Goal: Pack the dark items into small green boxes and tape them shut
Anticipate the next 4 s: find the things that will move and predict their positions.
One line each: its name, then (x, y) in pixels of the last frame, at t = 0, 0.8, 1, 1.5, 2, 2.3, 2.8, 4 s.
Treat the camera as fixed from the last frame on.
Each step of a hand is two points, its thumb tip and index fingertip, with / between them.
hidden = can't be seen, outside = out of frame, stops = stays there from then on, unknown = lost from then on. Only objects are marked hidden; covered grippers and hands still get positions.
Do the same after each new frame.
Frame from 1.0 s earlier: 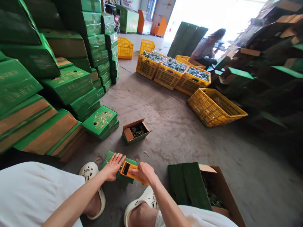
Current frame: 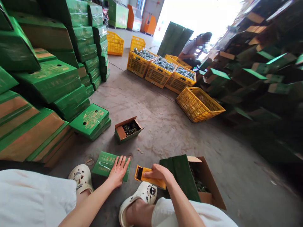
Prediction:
orange tape dispenser: (149, 176) (154, 178) (149, 176) (140, 173) (139, 168) (138, 165) (132, 184) (139, 194)
small green box: (111, 167) (111, 168) (111, 169) (112, 168) (113, 168) (113, 173) stops
left hand: (120, 179)/(129, 159) (118, 179)/(130, 160) (119, 178)/(131, 161) (112, 180)/(124, 160) (116, 175)/(115, 156) (114, 157)/(110, 154) (120, 167)/(120, 171) (113, 153)/(111, 154)
right hand: (143, 177)/(151, 177) (151, 174)/(158, 173) unknown

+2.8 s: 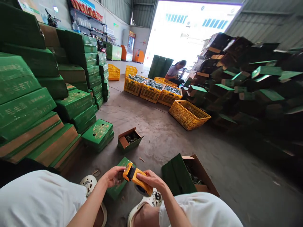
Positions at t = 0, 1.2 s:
orange tape dispenser: (138, 178) (144, 192)
left hand: (127, 167)/(126, 172) (119, 159)/(116, 160)
right hand: (136, 175)/(142, 183) (141, 189)/(149, 196)

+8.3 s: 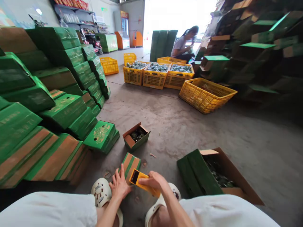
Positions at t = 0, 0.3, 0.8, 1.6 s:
orange tape dispenser: (144, 182) (152, 188) (155, 185) (150, 167)
small green box: (128, 170) (127, 172) (124, 171) (119, 170)
left hand: (130, 185)/(121, 164) (127, 185)/(121, 164) (126, 179)/(120, 162) (115, 165)/(107, 163)
right hand: (142, 181)/(148, 181) (150, 188)/(157, 193) (152, 187)/(158, 186) (149, 169)/(151, 169)

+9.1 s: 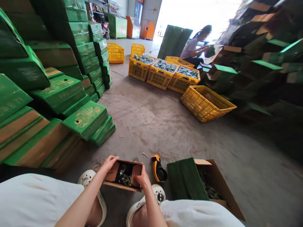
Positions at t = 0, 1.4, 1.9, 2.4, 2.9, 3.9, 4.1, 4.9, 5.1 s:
orange tape dispenser: (158, 168) (158, 168) (158, 168) (158, 168) (158, 168) (158, 167) (158, 166) (134, 163) (136, 161)
small green box: (124, 175) (122, 168) (121, 173) (120, 172) (121, 170) (123, 172) (123, 169) stops
left hand: (117, 155)/(116, 158) (118, 180)/(124, 163) (122, 181)/(125, 164) (120, 183)/(127, 162) (121, 181)/(127, 160) (121, 182)/(128, 162) (122, 183)/(129, 161) (131, 179)/(135, 159) (132, 180)/(135, 160)
right hand: (136, 177)/(142, 163) (123, 170)/(127, 160) (126, 188)/(128, 162) (125, 185)/(128, 162) (124, 184)/(128, 161) (154, 162)/(155, 167) (152, 161)/(156, 169) (130, 161)/(136, 166) (131, 159)/(139, 163)

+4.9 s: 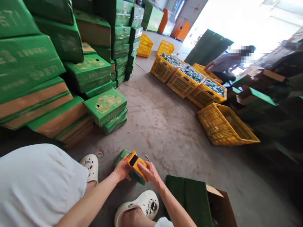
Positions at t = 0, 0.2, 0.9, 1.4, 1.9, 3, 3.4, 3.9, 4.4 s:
orange tape dispenser: (138, 166) (139, 164) (137, 166) (136, 165) (136, 166) (132, 164) (133, 165) (133, 166) (141, 170)
left hand: (130, 180)/(139, 161) (130, 181)/(139, 163) (129, 153)/(130, 160) (132, 155)/(129, 158) (123, 153)/(124, 154) (119, 152)/(118, 156) (117, 153)/(119, 151) (116, 178)/(128, 151) (120, 174)/(129, 152)
right hand: (138, 164)/(141, 171) (139, 162)/(144, 168) (138, 163)/(143, 169) (137, 164)/(142, 168) (137, 165)/(142, 170) (132, 164)/(142, 168) (132, 165)/(141, 169) (132, 163)/(142, 169) (140, 171)/(148, 176)

